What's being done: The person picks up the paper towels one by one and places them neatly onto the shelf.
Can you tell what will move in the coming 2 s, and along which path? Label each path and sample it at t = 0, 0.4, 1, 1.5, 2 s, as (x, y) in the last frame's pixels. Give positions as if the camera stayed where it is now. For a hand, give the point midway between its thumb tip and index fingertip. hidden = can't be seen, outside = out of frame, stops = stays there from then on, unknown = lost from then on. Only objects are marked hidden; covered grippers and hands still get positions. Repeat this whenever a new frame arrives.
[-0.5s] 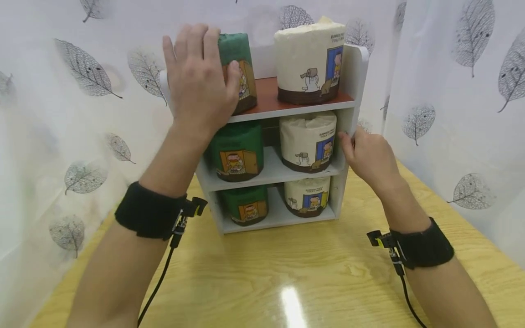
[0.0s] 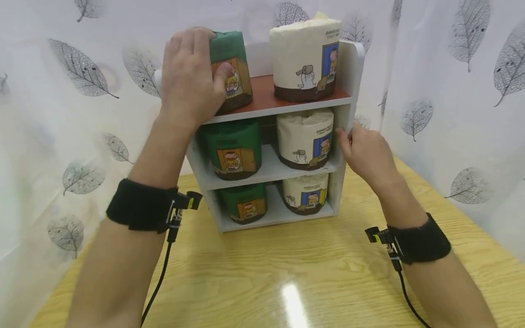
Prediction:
left hand: (220, 47) (216, 46) (170, 127) (197, 170) unknown

